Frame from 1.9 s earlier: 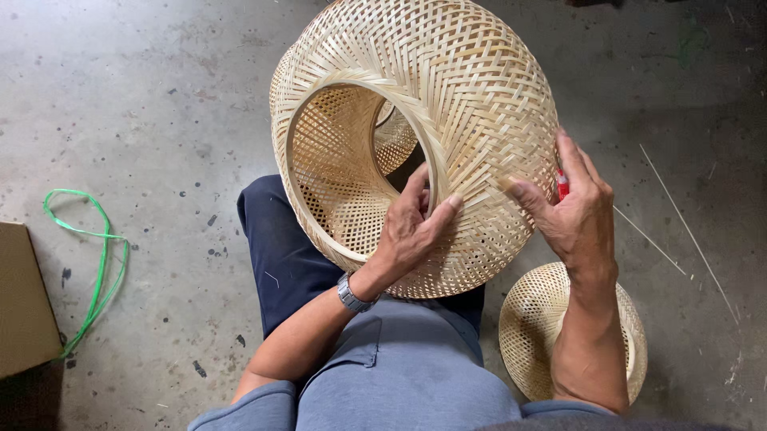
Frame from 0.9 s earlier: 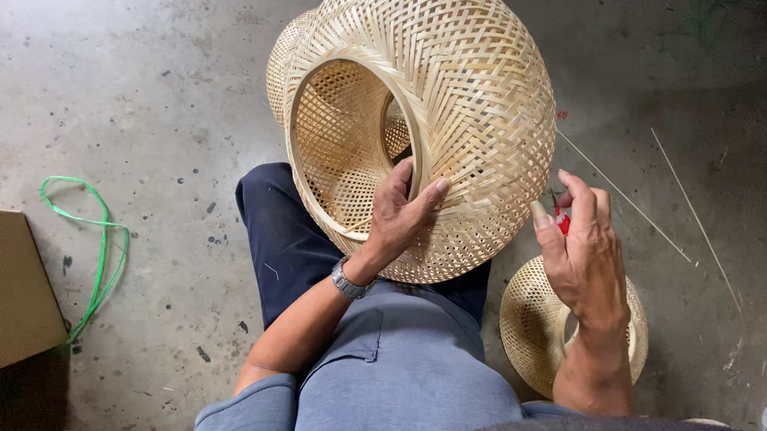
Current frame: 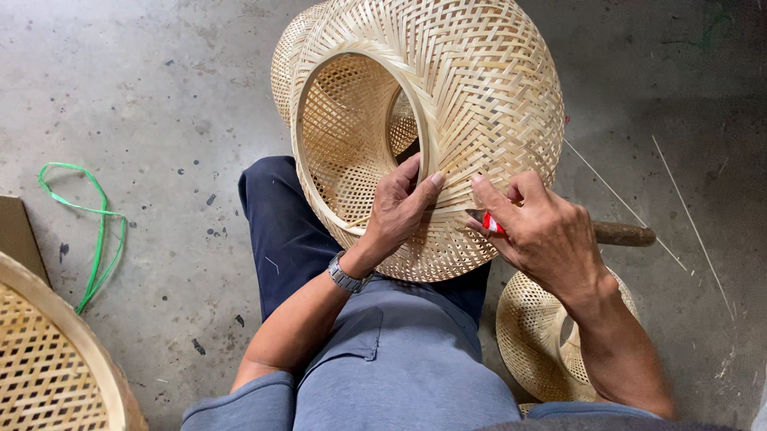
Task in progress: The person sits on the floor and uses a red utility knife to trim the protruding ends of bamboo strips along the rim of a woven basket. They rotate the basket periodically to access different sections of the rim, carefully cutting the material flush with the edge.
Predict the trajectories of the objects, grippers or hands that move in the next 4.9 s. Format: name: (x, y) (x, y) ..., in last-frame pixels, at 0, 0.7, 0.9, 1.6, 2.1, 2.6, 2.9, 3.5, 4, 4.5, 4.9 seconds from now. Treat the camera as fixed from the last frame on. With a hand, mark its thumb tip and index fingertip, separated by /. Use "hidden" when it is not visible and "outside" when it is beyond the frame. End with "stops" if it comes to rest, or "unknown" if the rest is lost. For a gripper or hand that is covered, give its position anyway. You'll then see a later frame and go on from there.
red-wrapped knife with wooden handle: (496, 224) (490, 223) (487, 221) (485, 200) (481, 192) (473, 190) (468, 186) (519, 201) (486, 208) (527, 191) (509, 204)
left hand: (439, 175)/(450, 158) (449, 182)/(449, 164) (449, 182)/(449, 160) (448, 189)/(448, 160) (448, 190)/(449, 158) (446, 193)/(447, 150) (444, 191)/(444, 148) (443, 181)/(446, 161) (448, 173)/(448, 160) (453, 177)/(449, 163) (454, 177)/(450, 162)
right hand: (467, 229)/(474, 183) (481, 226)/(470, 181) (478, 223)/(470, 182) (464, 211)/(467, 177) (463, 209)/(468, 174) (456, 211)/(469, 178) (453, 206)/(464, 178) (486, 202)/(489, 167) (468, 213)/(465, 178) (522, 198)/(524, 157) (497, 209)/(510, 167)

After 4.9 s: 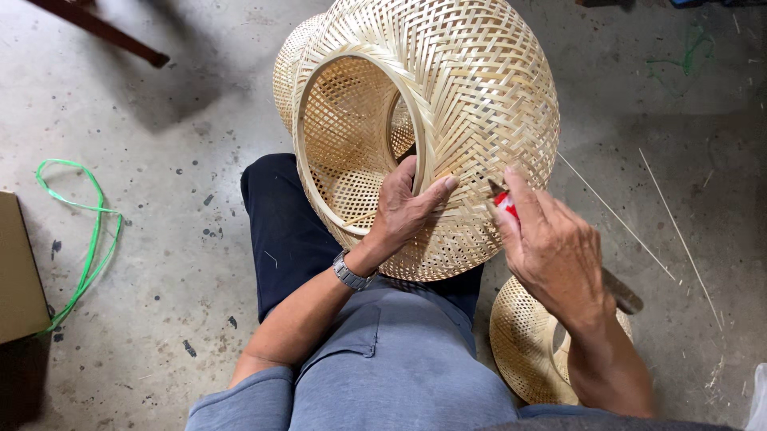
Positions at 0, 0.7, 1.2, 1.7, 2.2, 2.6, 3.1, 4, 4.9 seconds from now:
red-wrapped knife with wooden handle: (507, 206) (488, 190) (493, 190) (508, 211) (491, 196) (476, 191) (539, 208) (500, 204) (481, 196)
right hand: (495, 211)/(508, 170) (486, 204)/(503, 213) (490, 202)/(501, 204) (481, 210)/(500, 183) (480, 192)/(486, 172) (471, 197)/(485, 175) (508, 194)/(518, 182) (477, 192)/(493, 179) (477, 199)/(488, 179)

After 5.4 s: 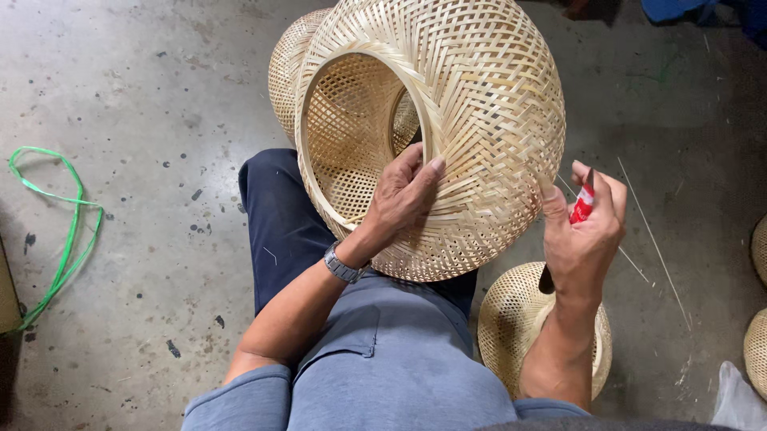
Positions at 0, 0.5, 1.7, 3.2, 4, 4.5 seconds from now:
large woven bamboo basket: (425, 134) (424, 110) (431, 131) (432, 116) stops
red-wrapped knife with wooden handle: (581, 208) (554, 221) (569, 244) (533, 191) (527, 190) (525, 186)
left hand: (440, 160)/(449, 156) (467, 169)/(459, 153) (471, 189)/(471, 168) (487, 171)/(486, 161) (485, 173)/(483, 157) (482, 170)/(480, 156)
right hand: (543, 190)/(574, 173) (525, 200)/(540, 171) (526, 232)/(563, 194) (529, 204)/(540, 198) (529, 201)/(539, 204) (525, 198)/(541, 204)

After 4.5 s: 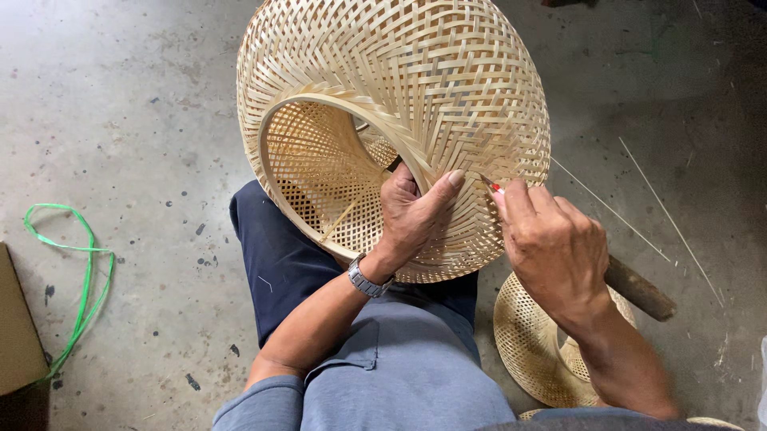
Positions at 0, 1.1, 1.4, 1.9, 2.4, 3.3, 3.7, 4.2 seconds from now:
large woven bamboo basket: (394, 133) (399, 143) stops
red-wrapped knife with wooden handle: (496, 189) (531, 203) (508, 190) (487, 188) (490, 193) (496, 210) stops
left hand: (454, 177)/(451, 164) (453, 181)/(435, 147) (455, 185)/(436, 143) (455, 189)/(434, 144) (457, 190)/(436, 144) (460, 191)/(430, 151) (465, 193)/(435, 157) (465, 191)/(436, 155)
right hand: (498, 200)/(515, 204) (501, 232)/(519, 171) (484, 221)/(477, 179) (474, 220)/(481, 182) (476, 222)/(486, 192) (502, 223)/(526, 230) (515, 215)/(523, 223) (503, 211)/(517, 220)

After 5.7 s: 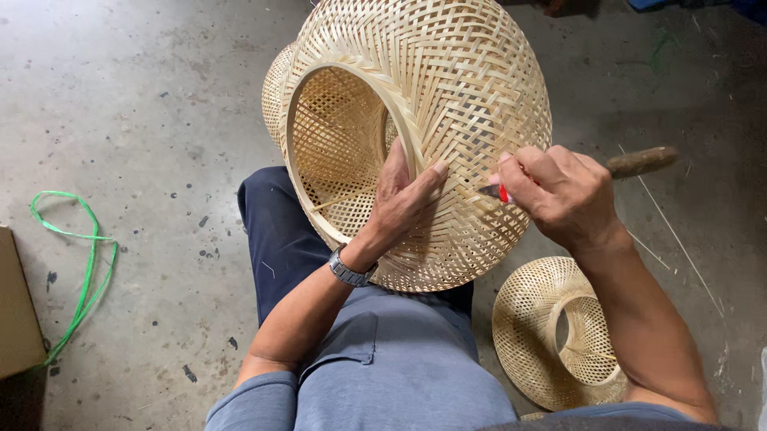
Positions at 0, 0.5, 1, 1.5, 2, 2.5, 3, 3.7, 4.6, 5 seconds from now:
large woven bamboo basket: (412, 141) (399, 123) (406, 131) (413, 140) (416, 139) (395, 95) (412, 127) (405, 131) (403, 137) (401, 140)
red-wrapped knife with wooden handle: (503, 193) (524, 227) (492, 221) (561, 194) (560, 198) (539, 211) (531, 207) (524, 218) (537, 227) (508, 210)
left hand: (443, 165)/(433, 124) (457, 183)/(444, 139) (463, 194)/(451, 154) (456, 182)/(457, 175) (386, 106)/(405, 96) (404, 78)/(419, 78) (391, 101)/(404, 93) (414, 151)/(425, 131) (443, 180)/(437, 151) (452, 182)/(444, 159)
right hand: (497, 179)/(506, 161) (498, 202)/(506, 187) (495, 209)/(497, 187) (523, 187)/(556, 146) (509, 186)/(553, 145) (505, 195)/(527, 172) (494, 189)/(524, 160) (485, 206)/(517, 176) (521, 213)/(548, 183) (522, 204)/(525, 178)

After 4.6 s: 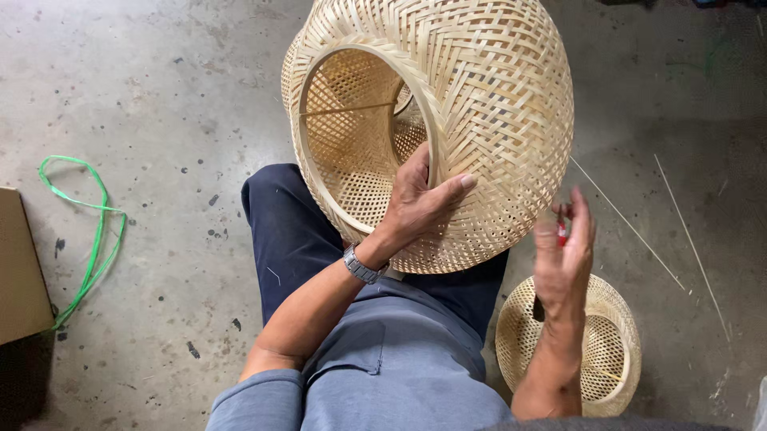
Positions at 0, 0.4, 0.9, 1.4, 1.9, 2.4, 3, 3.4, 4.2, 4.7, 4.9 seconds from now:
large woven bamboo basket: (429, 127) (426, 130) (423, 128) (421, 126) (407, 124) (427, 125) (414, 110) (413, 111) (431, 125) stops
red-wrapped knife with wooden handle: (562, 235) (534, 216) (492, 187) (479, 175) (529, 215) (568, 247) (517, 256) (513, 262) (552, 223) (505, 208) (498, 204)
left hand: (468, 178)/(464, 145) (477, 180)/(470, 154) (481, 186)/(475, 169) (480, 192)/(472, 168) (468, 186)/(458, 142) (459, 130)/(467, 124) (478, 160)/(470, 152) (479, 171)/(474, 152) (468, 169)/(456, 161) (470, 170)/(451, 146) (468, 172)/(450, 149)
right hand: (547, 219)/(580, 187) (551, 211)/(557, 181) (476, 196)/(512, 137) (476, 190)/(484, 142) (596, 153)/(615, 122) (575, 199)/(573, 171) (524, 227)/(524, 205) (519, 235)/(517, 215) (549, 231)/(554, 200) (495, 220)/(513, 193) (492, 217)/(505, 189)

